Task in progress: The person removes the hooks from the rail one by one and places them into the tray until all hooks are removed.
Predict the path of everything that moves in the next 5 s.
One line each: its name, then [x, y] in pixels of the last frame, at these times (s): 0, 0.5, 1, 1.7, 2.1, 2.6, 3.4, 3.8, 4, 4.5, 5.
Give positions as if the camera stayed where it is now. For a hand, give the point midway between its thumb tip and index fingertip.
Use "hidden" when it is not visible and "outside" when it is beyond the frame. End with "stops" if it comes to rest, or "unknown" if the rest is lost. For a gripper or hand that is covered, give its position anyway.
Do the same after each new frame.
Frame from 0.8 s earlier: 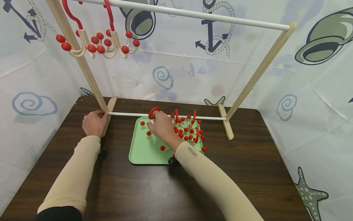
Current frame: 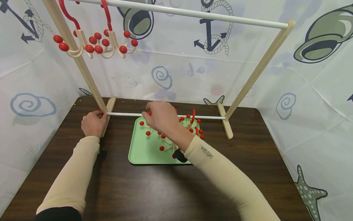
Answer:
cream multi-prong hanger with red hook and ball tips: [113, 39] [113, 39] [113, 37] [143, 39] [168, 37] [170, 77] [147, 141] [150, 143] stops
right hand: [141, 112] [110, 45] [97, 32] [135, 16] [164, 15] [167, 61] [139, 134] [142, 138] [144, 141] [147, 141] [133, 109]

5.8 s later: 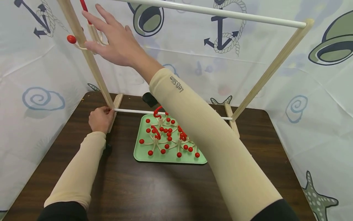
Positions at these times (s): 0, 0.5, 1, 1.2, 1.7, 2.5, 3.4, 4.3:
cream multi-prong hanger with red hook and ball tips: [93, 32] [96, 31] [114, 28] [124, 28] [149, 86] [163, 153] [156, 151] [154, 150]
right hand: [82, 29] [79, 23] [98, 10] [111, 5] [137, 69] [155, 148] [148, 148] [150, 150]

